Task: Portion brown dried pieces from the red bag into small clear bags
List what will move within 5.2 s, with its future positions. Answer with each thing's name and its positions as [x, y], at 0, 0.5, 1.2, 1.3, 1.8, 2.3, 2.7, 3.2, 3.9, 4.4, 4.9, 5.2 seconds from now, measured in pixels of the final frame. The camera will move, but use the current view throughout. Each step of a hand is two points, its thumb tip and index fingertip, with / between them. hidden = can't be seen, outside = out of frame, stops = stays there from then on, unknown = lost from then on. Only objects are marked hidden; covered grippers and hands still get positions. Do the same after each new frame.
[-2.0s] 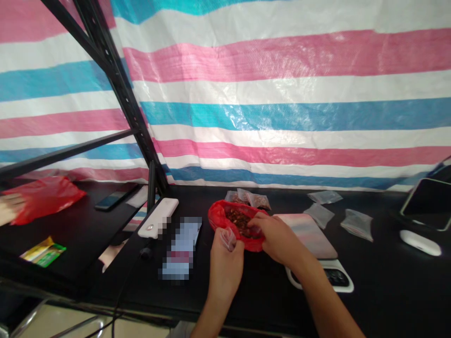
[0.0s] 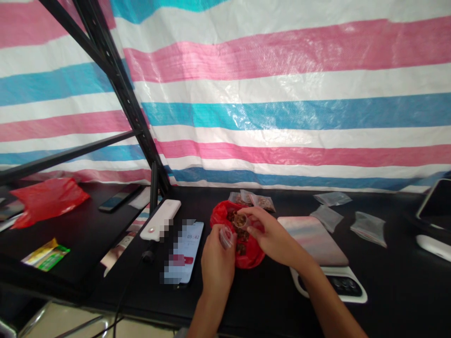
small clear zip bag: [226, 238] [226, 238] [225, 236] [227, 237] [228, 238] [224, 234] [221, 232] [216, 233] [211, 234] [231, 237] [228, 237] [227, 237]
small clear plastic scoop cup: [241, 223] [232, 226] [245, 220] [245, 218] [246, 213] [248, 222] [242, 231] [238, 234] [236, 227] [236, 230] [230, 233] [230, 231]
left hand: [232, 232]/[230, 233] [234, 235]/[231, 232] [230, 231]/[228, 231] [230, 233]/[230, 231] [228, 234]/[231, 228] [226, 235]/[229, 230] [228, 236]/[228, 231] [227, 232]/[224, 230] [217, 226]/[217, 221] [229, 236]/[232, 229] unknown
right hand: [250, 229]/[237, 215] [240, 238]/[215, 228] [250, 225]/[242, 215] [249, 223]/[241, 212] [258, 221]/[240, 207] [256, 230]/[245, 218] [250, 235]/[237, 222] [245, 235]/[235, 224] [246, 232]/[234, 221] [246, 237]/[229, 226] [238, 240]/[217, 230] [230, 236]/[225, 230]

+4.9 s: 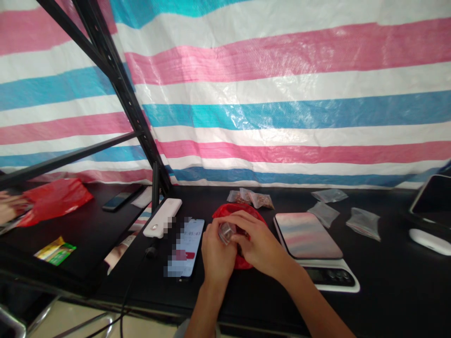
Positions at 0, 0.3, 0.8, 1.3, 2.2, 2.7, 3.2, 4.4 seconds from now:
small clear zip bag: [228, 233] [227, 233] [212, 229] [231, 220] [308, 236] [316, 237] [326, 239] [255, 223]
small clear plastic scoop cup: [230, 228] [230, 226] [237, 222] [239, 222] [243, 221] stops
right hand: [237, 235]/[217, 226] [230, 232]/[224, 226] [242, 223]/[234, 213] [246, 220]/[240, 222] [309, 213]/[301, 204] [297, 210]/[289, 207] [277, 206]/[270, 200] [266, 236]/[262, 213]

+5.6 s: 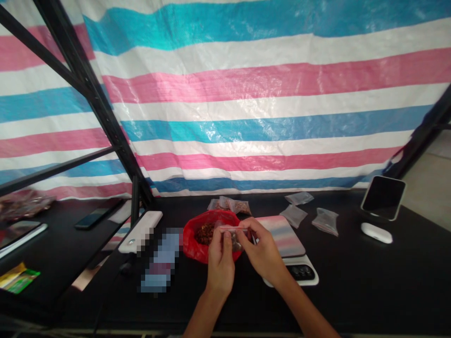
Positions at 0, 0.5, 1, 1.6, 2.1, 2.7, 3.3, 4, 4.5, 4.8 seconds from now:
small clear zip bag: [232, 237] [222, 242] [223, 235] [221, 234] [261, 200] [252, 209] stops
small clear zip bag: [294, 215] [294, 215] [294, 215] [294, 215] [294, 215] [294, 215] [292, 211] [277, 204] [221, 230] [215, 227]
left hand: [230, 230]/[236, 231] [220, 233]/[222, 233] [220, 228]/[221, 228] [212, 228]/[217, 230] [206, 235]/[214, 229] [203, 242]/[211, 240] [219, 249]/[228, 244] [232, 251]/[236, 239] [230, 242]/[216, 222] [228, 236]/[214, 216]
right hand: [237, 228]/[236, 233] [227, 234]/[225, 238] [228, 227]/[227, 227] [227, 222]/[226, 227] [260, 198]/[262, 200] [291, 217]/[288, 209] [297, 217]/[296, 205] [281, 209]/[279, 202] [221, 229]/[217, 226] [220, 221]/[217, 217]

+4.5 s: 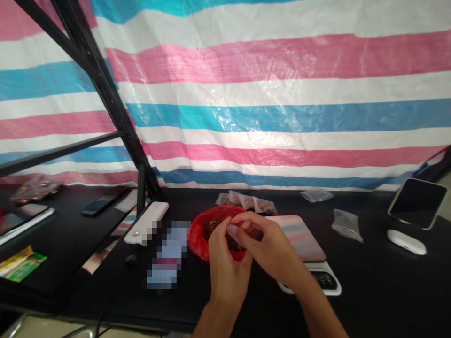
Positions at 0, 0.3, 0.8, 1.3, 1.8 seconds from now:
small clear zip bag: [238, 230] [233, 226] [228, 235] stops
left hand: [244, 241]/[228, 219] [242, 235]/[226, 212] [228, 241]/[227, 218] [230, 244]/[227, 222] [225, 244]/[233, 226]
right hand: [236, 228]/[231, 224] [236, 219]/[231, 214] [233, 230]/[224, 220] [230, 236]/[220, 222] [231, 242]/[220, 214]

